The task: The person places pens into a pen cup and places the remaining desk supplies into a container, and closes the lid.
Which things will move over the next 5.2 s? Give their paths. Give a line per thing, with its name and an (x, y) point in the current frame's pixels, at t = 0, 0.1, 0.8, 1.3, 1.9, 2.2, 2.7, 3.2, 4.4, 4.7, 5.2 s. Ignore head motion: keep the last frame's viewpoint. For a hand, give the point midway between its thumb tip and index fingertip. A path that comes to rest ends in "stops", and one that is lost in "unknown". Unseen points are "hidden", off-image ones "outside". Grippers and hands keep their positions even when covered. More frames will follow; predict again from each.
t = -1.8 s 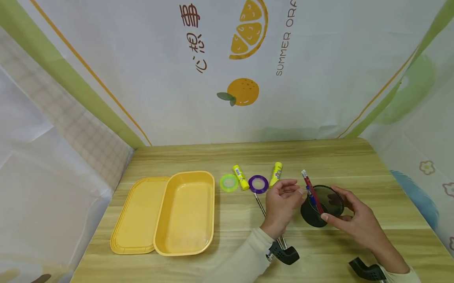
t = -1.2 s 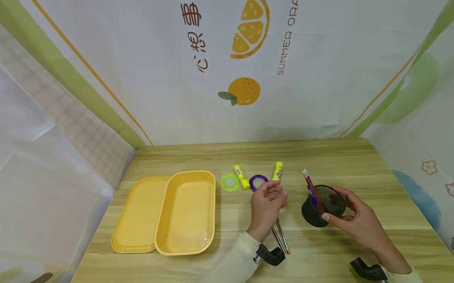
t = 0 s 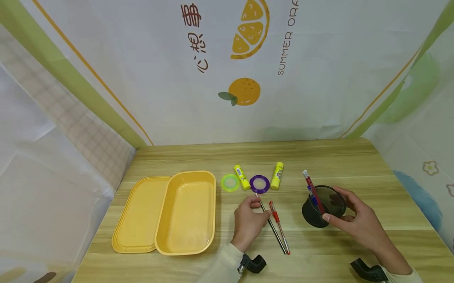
black pencil with white eraser: (271, 224) (271, 224) (271, 224) (271, 225) (269, 227) (269, 227) (270, 226) (267, 223) (274, 196) (276, 191) (288, 185)
left hand: (263, 205) (262, 205) (261, 205) (261, 205) (261, 206) (261, 208) (263, 209) (261, 206) (262, 181) (265, 177) (278, 174)

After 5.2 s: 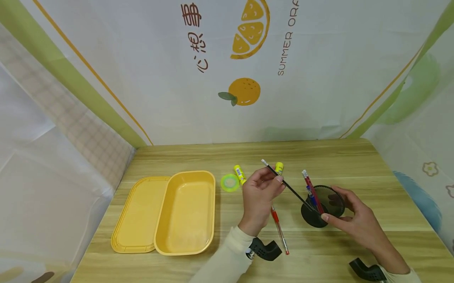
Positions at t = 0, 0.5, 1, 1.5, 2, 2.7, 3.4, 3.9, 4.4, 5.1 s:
black pencil with white eraser: (287, 186) (300, 186) (311, 197) stops
left hand: (277, 174) (290, 175) (302, 187) (304, 192) (299, 190) (282, 194) (274, 209) stops

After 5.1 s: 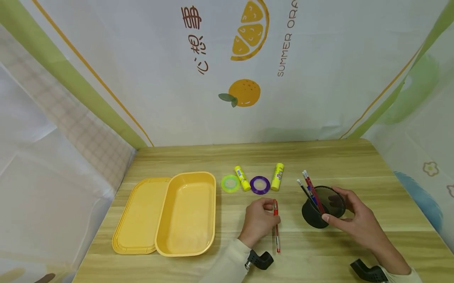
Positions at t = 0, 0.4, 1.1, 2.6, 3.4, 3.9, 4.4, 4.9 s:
red capped pen: (277, 225) (275, 222) (278, 216) (292, 191) (306, 193) (313, 198) (315, 206) (315, 206)
left hand: (275, 212) (273, 209) (273, 200) (283, 180) (298, 183) (306, 188) (309, 191) (304, 190)

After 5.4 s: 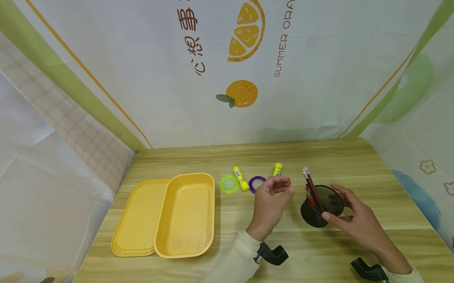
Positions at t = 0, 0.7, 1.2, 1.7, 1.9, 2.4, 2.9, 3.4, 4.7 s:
left hand: (290, 184) (263, 190) (233, 196) (199, 196) (184, 199) (148, 209) (152, 217) (156, 221) (155, 222)
right hand: (325, 198) (330, 194) (306, 197) (280, 189) (272, 185) (269, 180) (271, 177) (270, 174) (266, 172)

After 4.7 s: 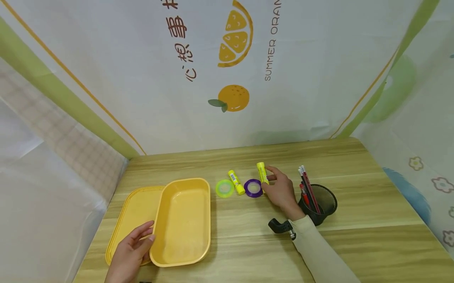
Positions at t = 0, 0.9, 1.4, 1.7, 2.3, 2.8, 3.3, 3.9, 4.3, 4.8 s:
yellow glue stick: (263, 176) (248, 183) (232, 185) (224, 188) (201, 196) (191, 200) (183, 204) (179, 207) (171, 211) (171, 211)
right hand: (260, 175) (246, 178) (230, 182) (222, 184) (197, 192) (187, 196) (179, 200) (174, 203) (175, 200) (176, 195)

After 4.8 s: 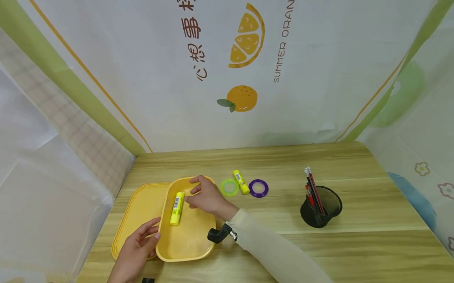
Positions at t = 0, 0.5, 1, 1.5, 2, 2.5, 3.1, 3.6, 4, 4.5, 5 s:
purple tape roll: (258, 188) (258, 188) (258, 188) (258, 188) (258, 188) (257, 186) (257, 186) (259, 182) (252, 179) (241, 178) (227, 181)
right hand: (183, 192) (198, 182) (224, 172) (246, 171) (255, 178) (253, 186) (253, 184) (254, 181) (249, 178) (237, 178) (223, 182)

